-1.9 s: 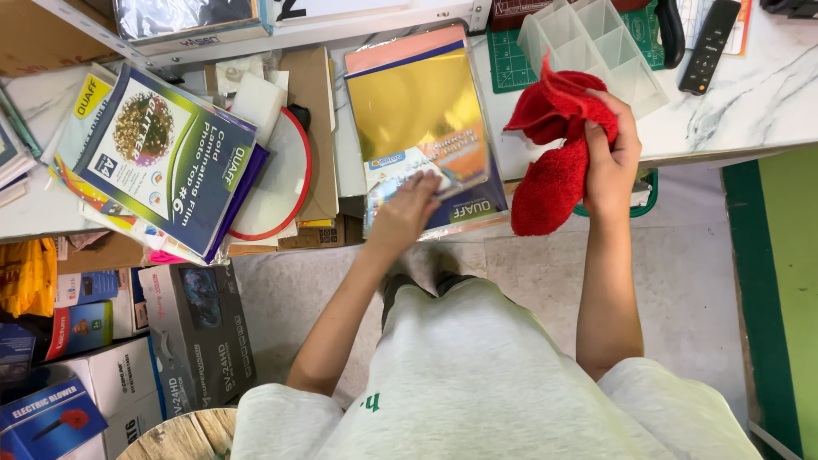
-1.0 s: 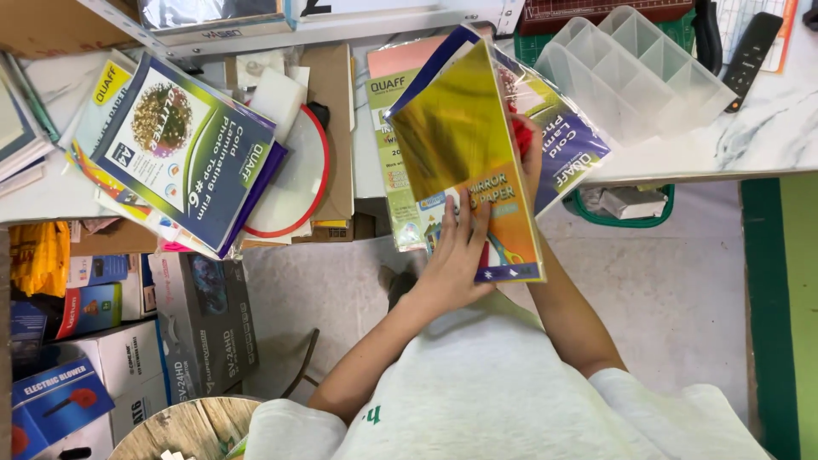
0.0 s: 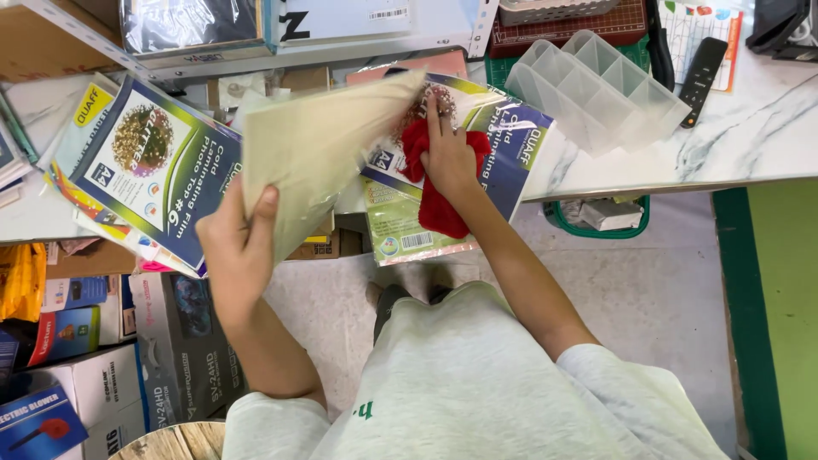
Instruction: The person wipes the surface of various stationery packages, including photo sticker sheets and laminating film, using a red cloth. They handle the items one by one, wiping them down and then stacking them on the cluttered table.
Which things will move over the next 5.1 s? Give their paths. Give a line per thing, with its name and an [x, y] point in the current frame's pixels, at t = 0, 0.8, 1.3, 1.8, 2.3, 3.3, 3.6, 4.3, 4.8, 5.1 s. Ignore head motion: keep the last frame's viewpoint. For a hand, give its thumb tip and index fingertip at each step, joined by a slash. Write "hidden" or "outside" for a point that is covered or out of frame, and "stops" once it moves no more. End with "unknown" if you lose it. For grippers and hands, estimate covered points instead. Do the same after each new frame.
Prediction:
red cloth: [444, 172] [486, 107] [461, 99] [341, 160] [312, 179] [447, 123] [425, 130] [514, 145] [541, 125] [593, 125]
gold mirror board paper pack: [320, 153] [377, 166] [422, 184] [315, 162] [98, 163] [190, 174] stops
blue cold laminating film pack: [460, 143] [468, 153] [468, 153] [468, 153] [468, 153] [468, 153] [468, 153] [466, 147] [449, 113] [414, 156]
left hand: [269, 188]/[256, 169] [313, 199]/[316, 185] [360, 202]/[363, 191] [262, 220]/[264, 202] [166, 232]/[140, 203] [427, 207]/[412, 180] [425, 200]/[403, 179] [403, 134]/[387, 109] [377, 115]/[372, 101] [377, 198]/[390, 187]
right hand: [422, 158]/[437, 94] [491, 119]/[490, 75] [468, 128]/[465, 99] [352, 237]/[326, 212] [336, 178]/[308, 152] [440, 125]/[422, 97] [416, 168]/[404, 141] [521, 152]/[518, 122] [572, 128]/[570, 97] [622, 124]/[629, 79]

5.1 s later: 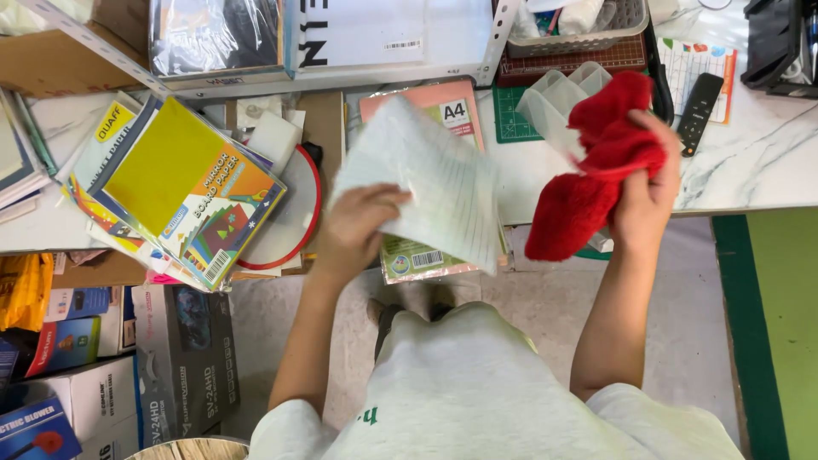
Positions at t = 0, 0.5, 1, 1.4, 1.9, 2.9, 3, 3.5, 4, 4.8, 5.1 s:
red cloth: [598, 160] [411, 185] [409, 161] [480, 166] [381, 198] [405, 193] [413, 164] [408, 200] [450, 124] [473, 127] [563, 107]
blue cold laminating film pack: [415, 185] [434, 173] [430, 170] [374, 211] [213, 217] [198, 179] stops
green vinyl sticker pack: [432, 198] [432, 198] [432, 198] [432, 198] [432, 198] [432, 198] [411, 170] [429, 135] [437, 143] [445, 195] [427, 173]
left hand: [377, 223]/[390, 213] [395, 251]/[402, 226] [400, 241]/[409, 216] [290, 228]/[295, 194] [159, 248]/[150, 241] [376, 235]/[372, 208] [415, 245]/[399, 207] [413, 236]/[398, 208] [461, 236]/[437, 189] [449, 274]/[461, 238] [417, 244]/[424, 213]
right hand: [627, 161]/[636, 117] [425, 222]/[389, 200] [420, 196]/[396, 184] [495, 158]/[490, 123] [386, 175]/[381, 152] [399, 223]/[378, 177] [409, 180]/[398, 131] [413, 211]/[389, 184] [451, 136]/[439, 104] [473, 121]/[471, 93] [596, 96]/[606, 68]

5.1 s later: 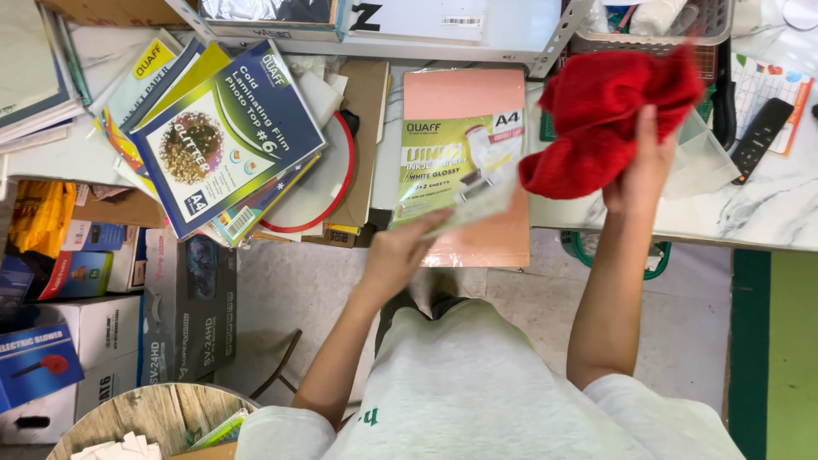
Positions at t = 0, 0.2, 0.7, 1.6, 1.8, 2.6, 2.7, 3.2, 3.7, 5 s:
red cloth: [603, 118] [606, 153] [422, 186] [446, 187] [417, 193] [451, 120] [425, 147] [489, 115] [495, 117] [581, 177]
green vinyl sticker pack: [458, 169] [421, 149] [471, 182] [237, 157] [225, 167] [233, 143] stops
peach paper pack: [463, 169] [463, 169] [463, 169] [463, 169] [463, 169] [463, 169] [463, 169] [463, 169] [463, 169] [393, 132]
left hand: [436, 238]/[447, 208] [376, 204]/[386, 202] [403, 217]/[405, 205] [224, 263]/[214, 229] [239, 228]/[239, 193] [438, 257]/[429, 211] [439, 263]/[423, 207] [438, 270]/[428, 210] [442, 266]/[430, 208] [342, 231]/[344, 198]
right hand: [641, 111]/[655, 84] [633, 140]/[651, 108] [437, 206]/[414, 173] [465, 164]/[464, 135] [438, 177]/[431, 144] [449, 125]/[442, 98] [431, 173]/[417, 145] [484, 112]/[489, 84] [485, 123]/[490, 87] [606, 177]/[623, 147]

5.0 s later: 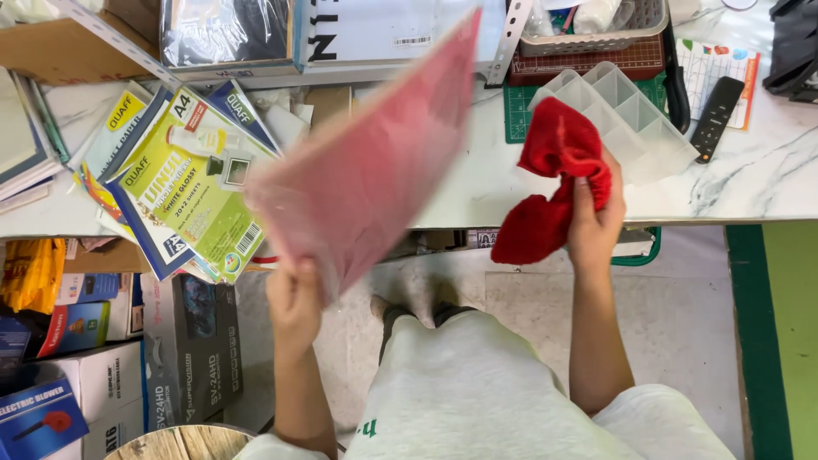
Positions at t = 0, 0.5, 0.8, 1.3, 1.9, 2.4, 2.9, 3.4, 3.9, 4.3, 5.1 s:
red cloth: [552, 179] [383, 206] [466, 148] [422, 198] [468, 162] [402, 166] [164, 230] [259, 158] [209, 146] stops
peach paper pack: [364, 153] [436, 199] [426, 201] [430, 198] [397, 205] [152, 213] [194, 241] [81, 282] [213, 205] [419, 158] [465, 219]
pink and yellow paper pack: [371, 160] [461, 189] [474, 173] [477, 170] [480, 179] [434, 204] stops
left hand: [321, 258]/[322, 225] [365, 234]/[368, 221] [363, 234]/[368, 224] [390, 232]/[368, 217] [368, 223]/[363, 209] [176, 292]/[164, 281] [142, 344]/[157, 309] [26, 426]/[40, 383] [149, 294]/[138, 277] [296, 227]/[294, 208] [355, 227]/[367, 218]
right hand: [579, 175]/[591, 144] [390, 232]/[365, 207] [468, 170]/[455, 139] [438, 220]/[408, 198] [469, 169]/[460, 136] [420, 168]/[407, 131] [225, 271]/[158, 246] [248, 163]/[220, 123] [344, 165]/[338, 150] [520, 162]/[526, 149] [548, 183]/[545, 171]

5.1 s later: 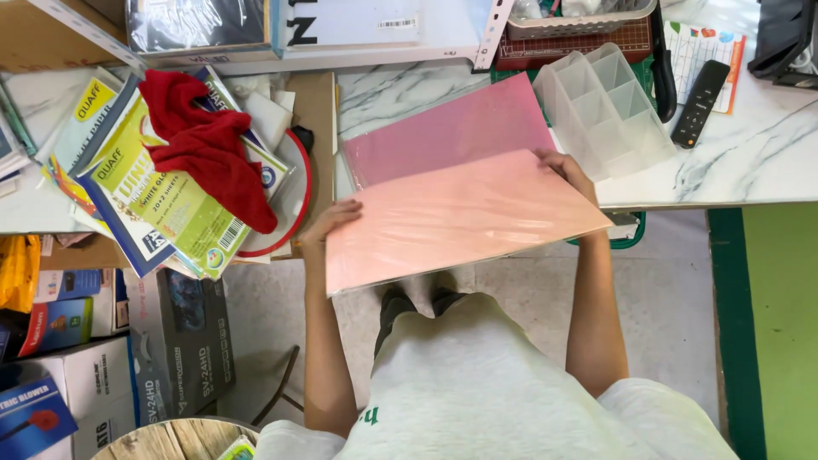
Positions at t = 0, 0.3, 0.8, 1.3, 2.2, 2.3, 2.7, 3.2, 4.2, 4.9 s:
peach paper pack: [460, 217] [386, 208] [358, 205] [397, 172] [431, 198] stops
pink and yellow paper pack: [447, 138] [463, 136] [442, 143] [540, 82] [433, 139] [445, 122] [470, 99] [471, 113] [473, 124] [472, 159]
left hand: [348, 227]/[360, 218] [283, 221]/[268, 215] [277, 225]/[255, 222] [292, 224]/[277, 215] [334, 114]/[348, 93] [309, 132]/[347, 88] [349, 48]/[365, 54] [333, 23]/[354, 13] [329, 70]/[347, 70] [378, 116]/[377, 120]
right hand: [544, 180]/[542, 167] [510, 167]/[550, 131] [490, 154]/[536, 127] [589, 103]/[646, 65] [494, 107]/[488, 47] [512, 101]/[530, 28] [620, 20]/[627, 8] [649, 3]/outside [659, 66]/[660, 53] [492, 123]/[511, 96]

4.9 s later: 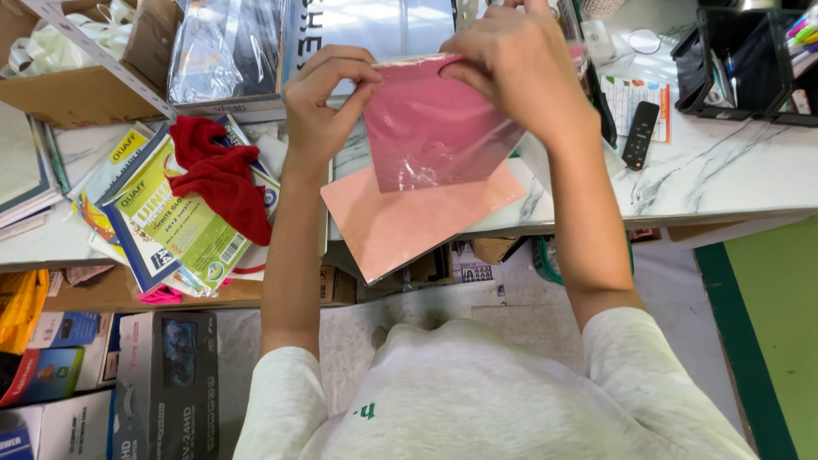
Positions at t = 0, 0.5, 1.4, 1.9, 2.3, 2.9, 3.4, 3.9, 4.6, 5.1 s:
peach paper pack: [419, 207] [419, 207] [419, 207] [398, 187] [398, 184] [400, 185] [397, 186] [402, 183] hidden hidden
pink and yellow paper pack: [441, 125] [395, 100] [413, 183] [416, 171] [415, 169] [405, 185] [401, 186] [408, 187] [404, 202] [392, 193]
left hand: [370, 81]/[370, 77] [373, 99]/[355, 113] [501, 214]/[505, 204] [344, 224]/[330, 214] [352, 236]/[333, 224] [352, 254]/[339, 246] [355, 251]/[333, 234] [362, 251]/[339, 234] [360, 252]/[360, 248] [314, 231]/[316, 222]
right hand: [447, 76]/[457, 53] [490, 31]/[494, 19] [485, 153]/[482, 145] [490, 143]/[484, 132] [491, 137]/[483, 124] [475, 138]/[468, 126] [471, 138]/[468, 126] [468, 146]/[473, 127] [471, 154]/[472, 141] [479, 165]/[469, 160]

